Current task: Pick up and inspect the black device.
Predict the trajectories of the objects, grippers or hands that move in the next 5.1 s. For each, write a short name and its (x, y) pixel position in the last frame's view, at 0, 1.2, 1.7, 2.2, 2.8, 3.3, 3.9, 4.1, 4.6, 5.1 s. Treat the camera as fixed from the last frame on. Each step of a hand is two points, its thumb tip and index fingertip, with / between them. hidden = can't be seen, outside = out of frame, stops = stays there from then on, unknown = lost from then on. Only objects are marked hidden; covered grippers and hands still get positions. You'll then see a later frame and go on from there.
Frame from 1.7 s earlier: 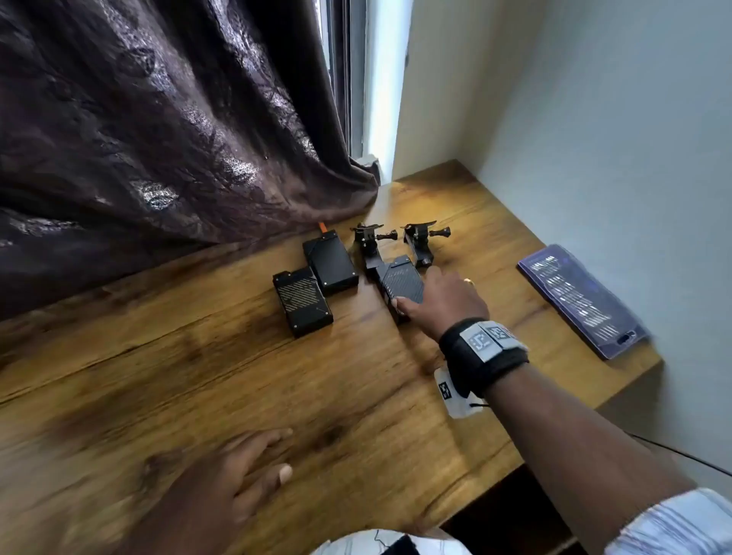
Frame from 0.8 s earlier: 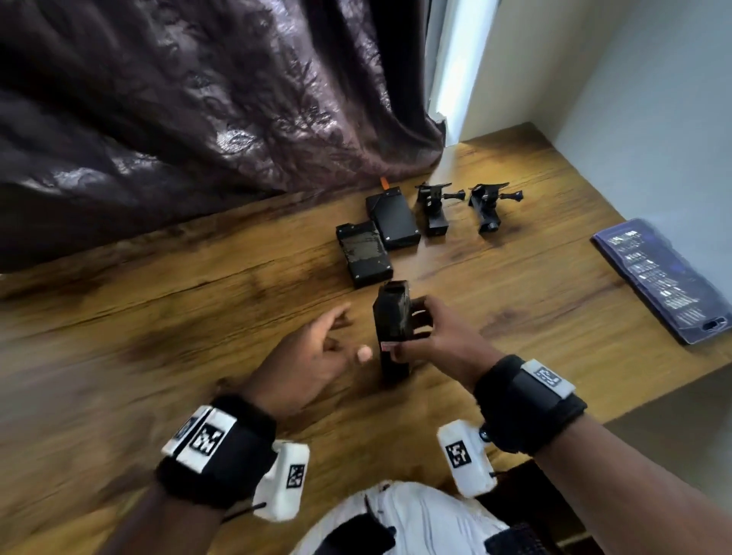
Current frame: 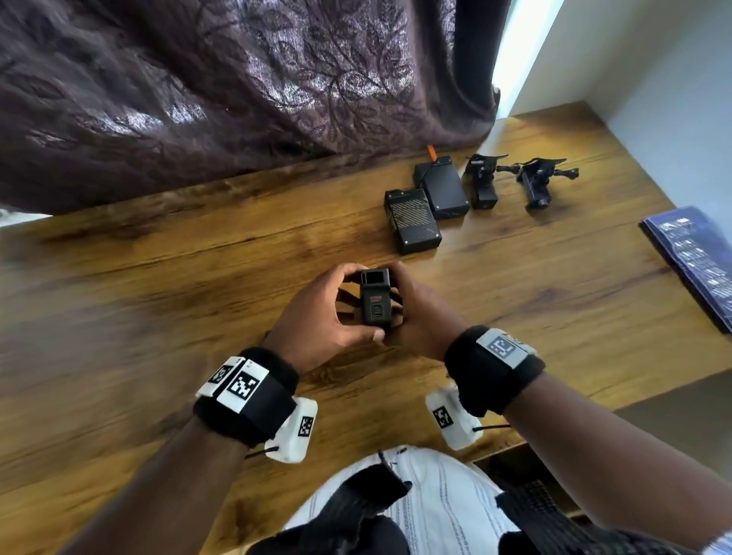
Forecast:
black carbon-pattern device: (376, 300) (343, 218) (337, 212) (287, 219) (285, 215) (291, 206) (353, 288) (351, 295) (345, 295) (343, 279)
left hand: (383, 335)/(370, 270) (310, 186)/(337, 184) (322, 189)/(338, 188) (289, 218)/(322, 213) (245, 202)/(291, 211) (279, 191)/(319, 197) (339, 268)/(348, 267) (342, 279)/(341, 289) (338, 292)/(330, 275) (329, 311)/(323, 270)
right hand: (374, 339)/(376, 276) (385, 244)/(374, 212) (377, 240)/(373, 214) (317, 252)/(316, 195) (377, 251)/(366, 239) (349, 242)/(350, 221) (361, 306)/(352, 276) (358, 303)/(360, 287) (352, 307)/(361, 278) (353, 304)/(356, 267)

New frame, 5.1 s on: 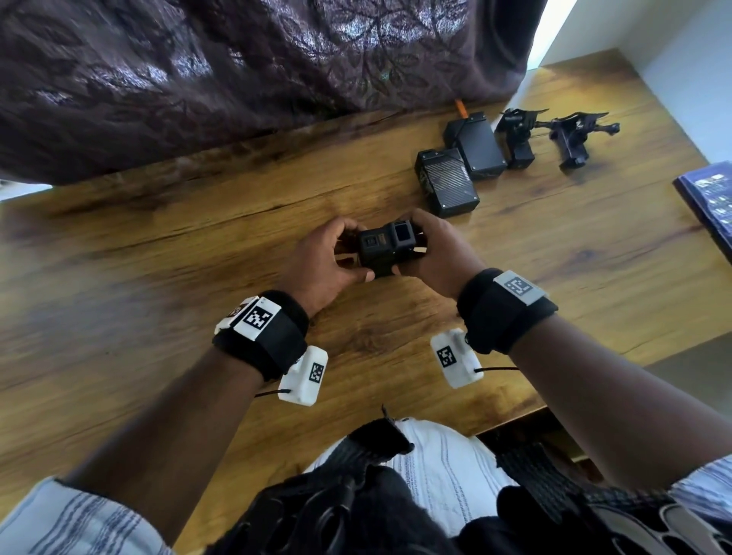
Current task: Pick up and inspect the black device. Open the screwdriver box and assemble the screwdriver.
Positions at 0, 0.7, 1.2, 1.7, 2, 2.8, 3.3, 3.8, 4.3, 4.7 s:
screwdriver kit box with clear lid: (709, 204) (709, 204) (698, 203) (561, 284) (571, 299) (572, 297) (562, 294) (568, 294) stops
left hand: (373, 279)/(366, 237) (588, 276)/(595, 261) (596, 295)/(599, 280) (531, 310)/(561, 231) (538, 304)/(577, 242) (567, 266)/(617, 175) (527, 317)/(546, 228) (512, 311)/(549, 229) (519, 325)/(545, 242) (520, 325)/(544, 243)
right hand: (395, 271)/(396, 233) (689, 249)/(701, 235) (704, 228)/outside (574, 320)/(592, 265) (568, 307)/(584, 265) (638, 257)/(622, 250) (628, 230)/(618, 214) (671, 322)/(662, 315) (651, 320)/(640, 304) (642, 310)/(638, 306)

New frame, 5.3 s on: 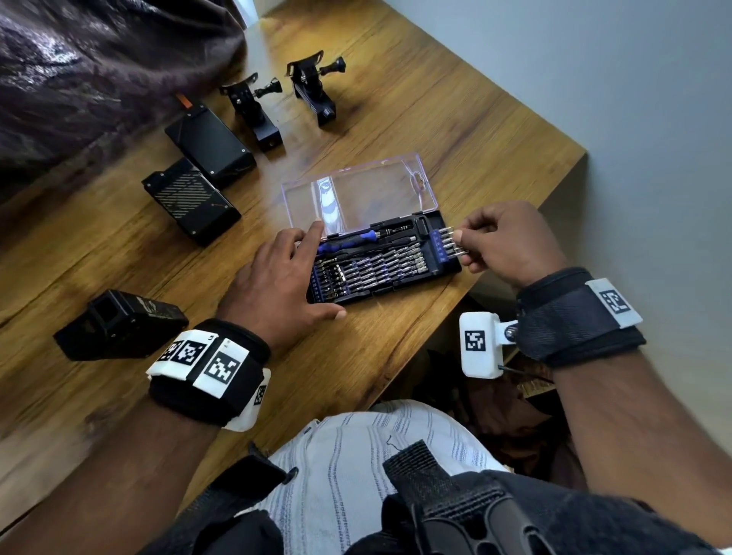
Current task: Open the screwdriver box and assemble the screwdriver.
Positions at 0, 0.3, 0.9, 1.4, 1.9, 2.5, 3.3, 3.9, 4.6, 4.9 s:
blue bit holder strip: (445, 244) (415, 213) (374, 198) (347, 232) (248, 294) (96, 407) (174, 382) (333, 297) (433, 252) (431, 253)
small metal screwdriver bit: hidden hidden (394, 177) (312, 240) (233, 302) (206, 392) (185, 423) hidden hidden hidden
left hand: (345, 308)/(318, 217) (393, 215)/(381, 182) (369, 204)/(368, 191) (349, 235)/(346, 220) (260, 294)/(259, 281) (102, 408)/(112, 380) (178, 393)/(178, 377) (324, 308)/(323, 281) (352, 315)/(333, 217) (352, 315)/(328, 210)
right hand: (457, 234)/(455, 237) (432, 204)/(431, 200) (392, 194)/(386, 171) (345, 204)/(353, 214) (284, 245)/(288, 267) (240, 358)/(236, 358) (276, 343)/(272, 354) (347, 295)/(353, 300) (442, 251)/(445, 262) (439, 252)/(450, 265)

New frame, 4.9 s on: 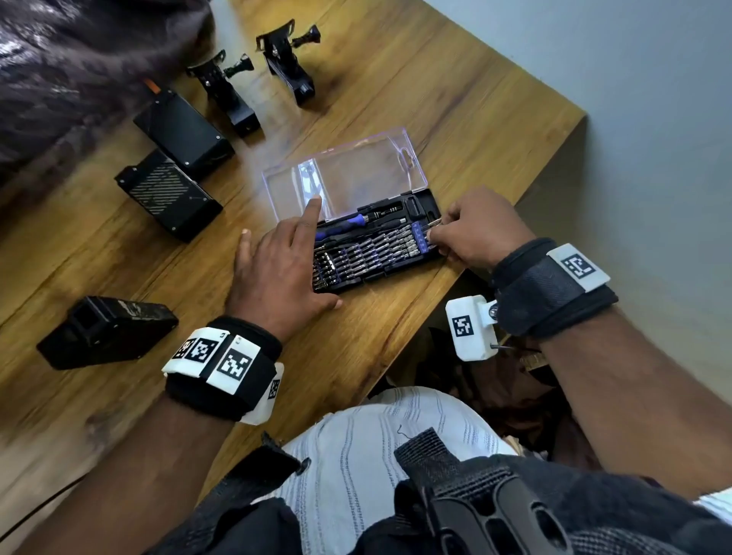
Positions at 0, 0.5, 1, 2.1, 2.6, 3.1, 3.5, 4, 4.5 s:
blue and black screwdriver: (355, 221) (355, 221) (355, 221) (383, 206) (269, 188) (285, 266) (264, 266) (253, 258) (269, 249)
left hand: (344, 303)/(311, 196) (346, 302)/(313, 197) (350, 261)/(321, 204) (351, 212)/(346, 211) (268, 196)/(268, 187) (324, 304)/(286, 275) (303, 297)/(273, 273) (315, 272)/(268, 263) (319, 283)/(278, 254)
right hand: (431, 232)/(443, 246) (423, 218)/(435, 231) (414, 215)/(431, 226) (414, 213)/(433, 224) (422, 157)/(422, 170) (371, 141)/(356, 142) (385, 163)/(388, 142) (407, 279)/(396, 253) (401, 275)/(377, 231)

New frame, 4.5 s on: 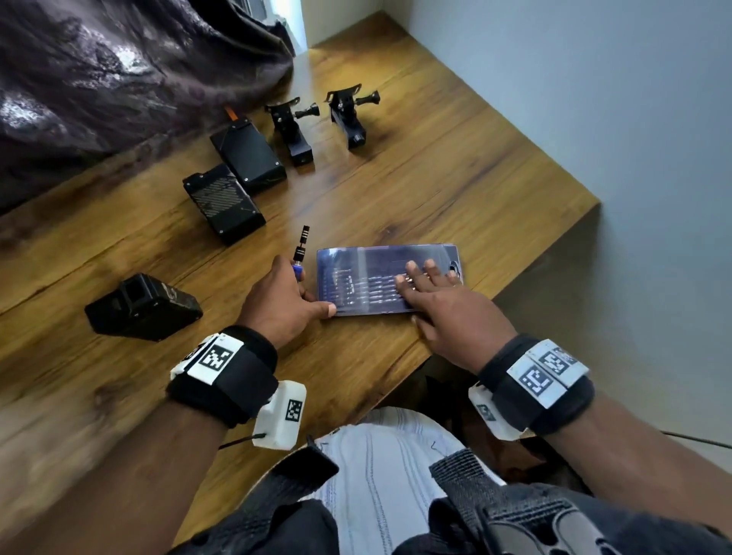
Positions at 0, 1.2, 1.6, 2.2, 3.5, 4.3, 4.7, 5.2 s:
screwdriver kit box with clear lid: (389, 279) (443, 175) stops
blue and black screwdriver: (297, 267) (133, 304) (80, 430) (77, 389) hidden hidden hidden outside
left hand: (337, 305)/(305, 272) (141, 277)/(154, 281) (78, 405)/(105, 365) (80, 391)/(94, 383) unknown
right hand: (412, 312)/(397, 268) (263, 281)/(251, 274) (245, 355)/(242, 359) (227, 366)/(238, 355) unknown

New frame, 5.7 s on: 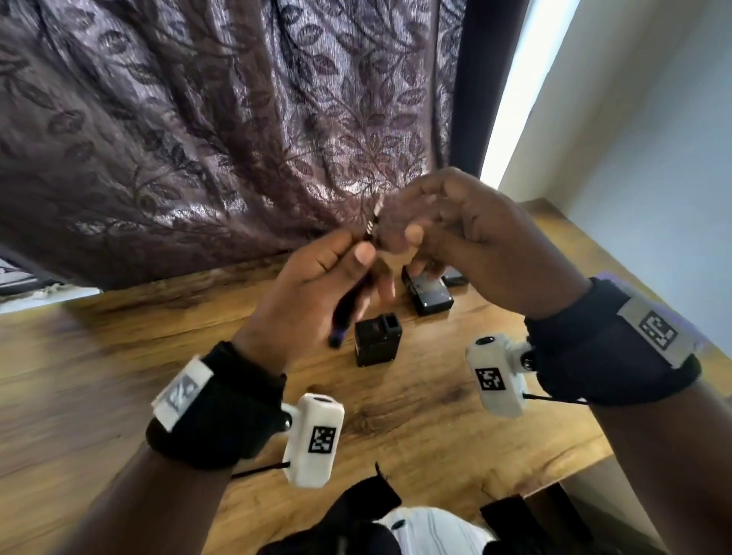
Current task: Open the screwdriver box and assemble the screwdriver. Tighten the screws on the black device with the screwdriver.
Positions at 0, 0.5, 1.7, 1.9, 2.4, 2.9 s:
black carbon-pattern device: (377, 340) (377, 340) (358, 311) (352, 307) (356, 312) (359, 315)
small metal screwdriver bit: (377, 209) (345, 228) (404, 269) (377, 263) (373, 259) (369, 262)
blue and black screwdriver: (355, 284) (398, 274) (487, 301) (478, 286) (483, 287) (479, 292)
left hand: (367, 245)/(393, 257) (395, 258)/(390, 251) (365, 293)/(352, 271) (360, 276)/(352, 262) (352, 266)/(353, 260) (355, 273)/(358, 263)
right hand: (410, 230)/(405, 213) (414, 298)/(402, 290) (504, 316)/(489, 289) (505, 290)/(487, 270) stops

